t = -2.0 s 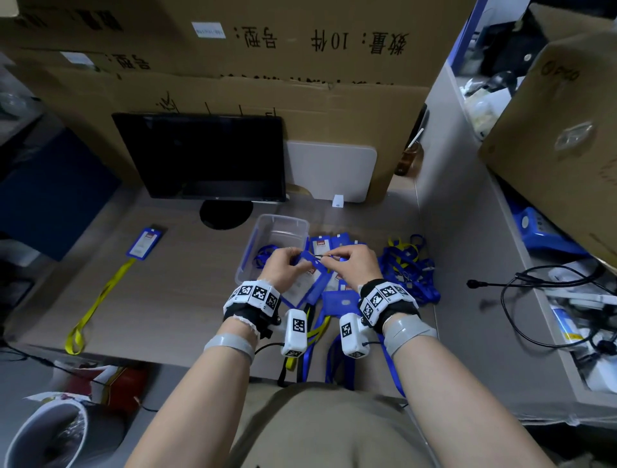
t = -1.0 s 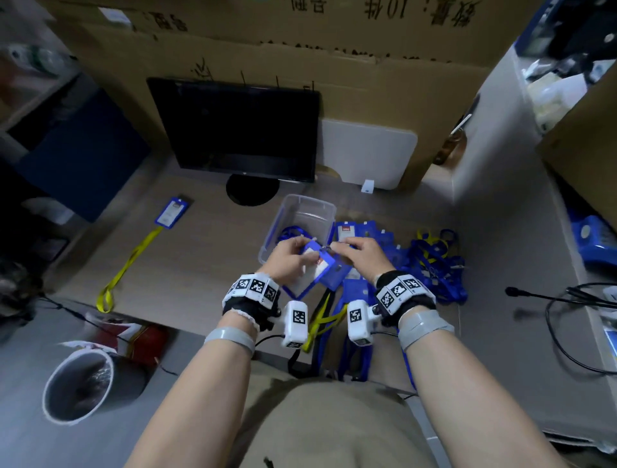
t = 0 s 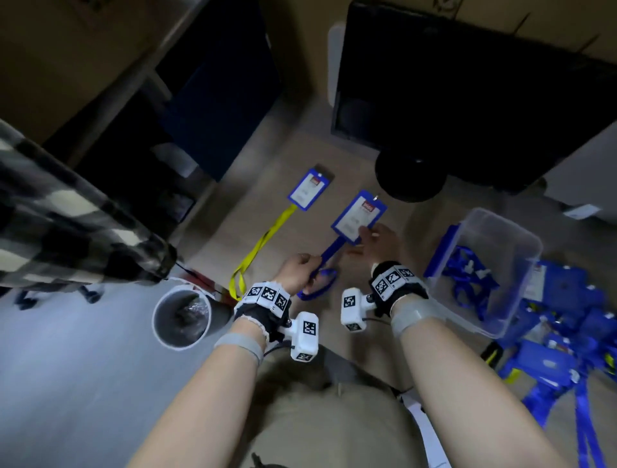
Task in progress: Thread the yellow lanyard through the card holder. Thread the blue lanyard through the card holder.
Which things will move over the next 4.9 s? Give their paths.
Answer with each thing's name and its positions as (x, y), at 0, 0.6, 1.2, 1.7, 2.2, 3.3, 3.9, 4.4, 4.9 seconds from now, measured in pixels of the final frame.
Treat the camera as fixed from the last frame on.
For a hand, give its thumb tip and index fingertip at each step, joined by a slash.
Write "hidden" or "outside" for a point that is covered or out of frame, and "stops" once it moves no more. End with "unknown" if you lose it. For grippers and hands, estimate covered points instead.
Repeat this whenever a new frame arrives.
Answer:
blue card holder with white card: (359, 217) (336, 200) stops
blue lanyard: (324, 270) (299, 263) (293, 273) stops
plain blue card holder: (547, 365) (547, 365) (547, 365) (539, 362) (597, 358) (503, 327) (528, 338) (468, 283) (517, 306)
blue lanyard: (539, 400) (539, 400) (539, 400) (539, 400) (569, 421) (500, 357) (492, 357) (481, 286) (482, 262)
left hand: (319, 258)/(321, 272) (276, 278)/(279, 277) (439, 284)/(444, 282) (513, 354)/(516, 352) outside/(585, 342) (524, 319)/(515, 317) (557, 339)/(558, 342) (479, 270)/(473, 270) (529, 291)/(517, 299)
right hand: (357, 226)/(359, 238) (326, 217)/(333, 219) (495, 279)/(484, 282) (546, 374)/(574, 369) (604, 373)/(605, 355) (558, 311)/(553, 303) (562, 319)/(560, 325) (553, 318)/(543, 327) (558, 332)/(556, 334)

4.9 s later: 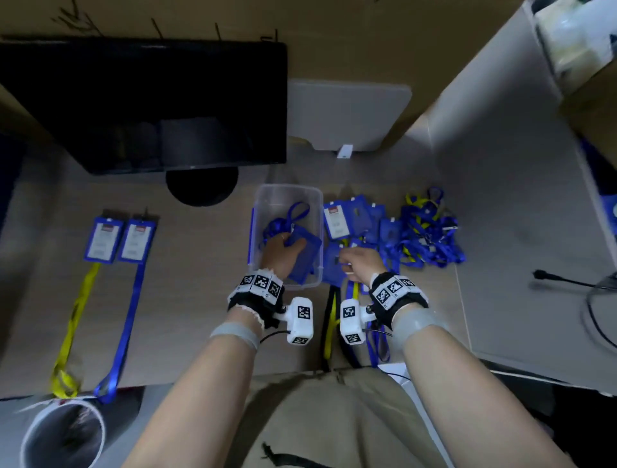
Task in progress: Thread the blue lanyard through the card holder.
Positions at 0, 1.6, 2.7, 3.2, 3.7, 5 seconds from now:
plain blue card holder: (303, 255) (378, 290) (366, 272) (312, 304) (267, 313) (167, 262)
blue lanyard: hidden (415, 296) (410, 285) (347, 326) hidden (165, 323)
left hand: (303, 239)/(300, 249) (381, 277)/(372, 279) (371, 260)/(362, 253) (320, 291)/(319, 283) (266, 311)/(262, 292) (138, 273)/(147, 285)
right hand: (342, 257)/(339, 260) (437, 301)/(434, 303) (409, 243)/(404, 248) (331, 291)/(329, 286) (283, 304)/(283, 305) (165, 280)/(163, 281)

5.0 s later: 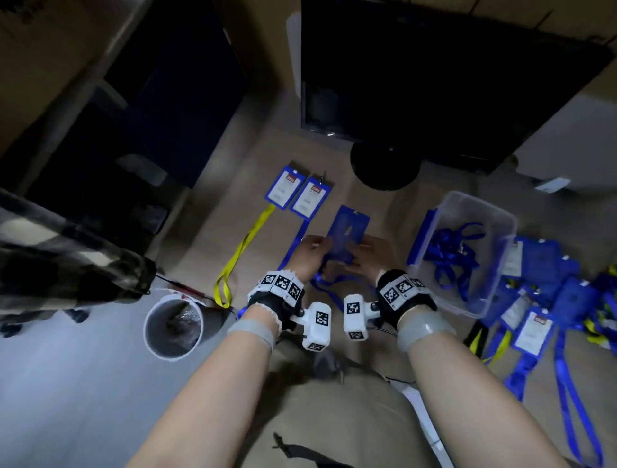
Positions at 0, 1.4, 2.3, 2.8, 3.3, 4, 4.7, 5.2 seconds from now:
plain blue card holder: (347, 233) (333, 215) stops
blue lanyard: (330, 287) (303, 290) stops
blue card holder with white card: (533, 333) (533, 333) (523, 321) (499, 320) (437, 312) (455, 319) (445, 289) (453, 287)
blue lanyard: (519, 376) (519, 376) (519, 376) (490, 362) (483, 300) (512, 293) (460, 262) (464, 245)
left hand: (335, 235)/(334, 248) (422, 293)/(425, 295) (559, 327)/(515, 304) (537, 317)/(522, 295) (478, 318)/(469, 308) (496, 315)/(483, 314) (454, 267)/(452, 285) (487, 269)/(460, 279)
right hand: (345, 249)/(344, 250) (485, 290)/(477, 290) (541, 342)/(549, 337) (518, 327)/(500, 322) (524, 288)/(509, 291) (506, 312)/(520, 321) (545, 311)/(540, 312) (519, 272)/(512, 259)

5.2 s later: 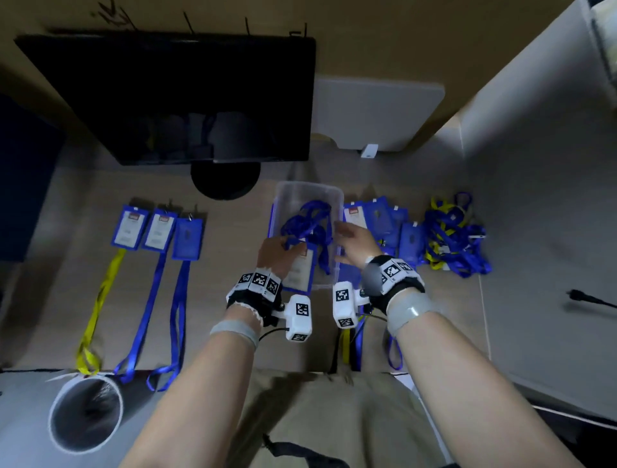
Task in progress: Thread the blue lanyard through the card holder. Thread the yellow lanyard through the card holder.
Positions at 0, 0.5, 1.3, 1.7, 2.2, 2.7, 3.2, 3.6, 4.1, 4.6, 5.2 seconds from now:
blue card holder with white card: (300, 268) (379, 266) (402, 261) (409, 261) (403, 308) (365, 328) (319, 326) (270, 294) (205, 247) (221, 239) (219, 239)
blue lanyard: hidden hidden (445, 254) (463, 235) (435, 318) (402, 320) (357, 303) (302, 279) (213, 293) (198, 297) (207, 308)
left hand: (307, 244)/(294, 260) (385, 246)/(376, 251) (400, 243)/(394, 249) (419, 235)/(397, 236) (417, 285)/(412, 292) (385, 310)/(376, 282) (307, 313)/(314, 285) (261, 272)/(262, 263) (188, 251)/(207, 265) (184, 325)/(189, 327) (268, 272)/(273, 280)
right hand: (335, 237)/(330, 228) (431, 257)/(432, 252) (444, 252)/(444, 252) (490, 216)/(477, 222) (446, 280)/(436, 270) (378, 288)/(380, 278) (339, 298)/(335, 295) (290, 279)/(287, 280) (215, 256)/(221, 268) (221, 258)/(228, 260) (333, 249)/(334, 250)

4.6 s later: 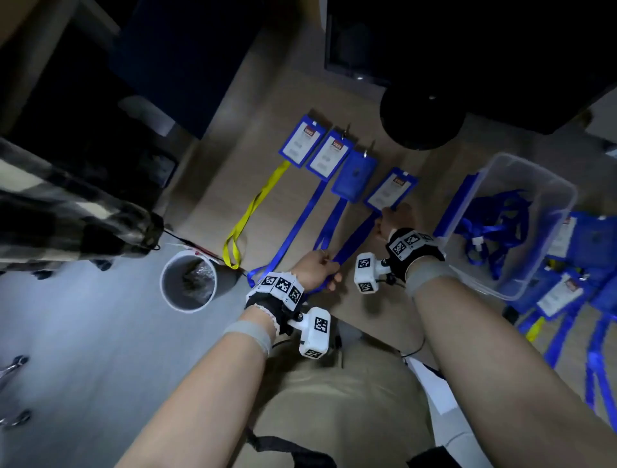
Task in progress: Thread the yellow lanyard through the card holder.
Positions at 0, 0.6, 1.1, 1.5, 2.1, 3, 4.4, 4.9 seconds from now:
blue lanyard: (353, 243) (347, 262) stops
plain blue card holder: (535, 292) (535, 292) (535, 292) (535, 292) (562, 295) (483, 253) (603, 315) (582, 309)
black lanyard: hidden hidden hidden hidden (550, 350) (546, 249) (486, 249) (486, 249)
left hand: (337, 267)/(338, 270) (460, 256)/(461, 268) (498, 296)/(493, 292) (521, 313)/(515, 305) (604, 297)/(577, 301) (492, 243)/(493, 233) outside (616, 299)/(602, 292)
right hand: (380, 210)/(380, 214) (551, 264)/(542, 264) (549, 277)/(545, 294) (510, 303)/(553, 303) (571, 322)/(571, 306) (604, 242)/(599, 226) outside outside

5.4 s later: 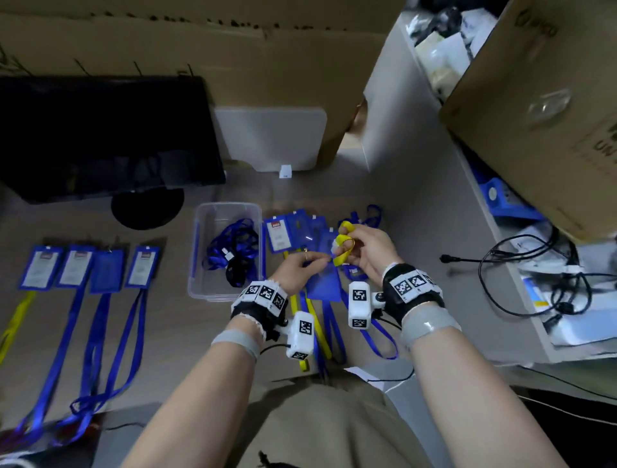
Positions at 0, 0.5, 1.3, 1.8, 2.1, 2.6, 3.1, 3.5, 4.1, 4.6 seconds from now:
plain blue card holder: (323, 278) (312, 304) (298, 288) (253, 273) (185, 269) (136, 262) (122, 289) (137, 289) (178, 314) (161, 307)
yellow lanyard: (342, 245) (326, 264) (327, 307) (284, 284) (226, 270) (177, 296) (141, 313) (163, 311) (222, 315) (210, 316)
left hand: (322, 260)/(328, 259) (319, 286)/(320, 294) (305, 278)/(303, 268) (254, 260)/(250, 246) (166, 248)/(170, 239) (90, 256)/(110, 237) (83, 279)/(94, 250) (109, 280)/(106, 248) (171, 301)/(167, 266) (147, 298)/(148, 281)
right hand: (347, 234)/(342, 233) (342, 268)/(331, 266) (324, 266)/(322, 262) (258, 247)/(255, 243) (177, 241)/(175, 241) (126, 268)/(122, 271) (96, 256)/(123, 265) (127, 261)/(132, 261) (187, 266)/(185, 281) (163, 278)/(166, 291)

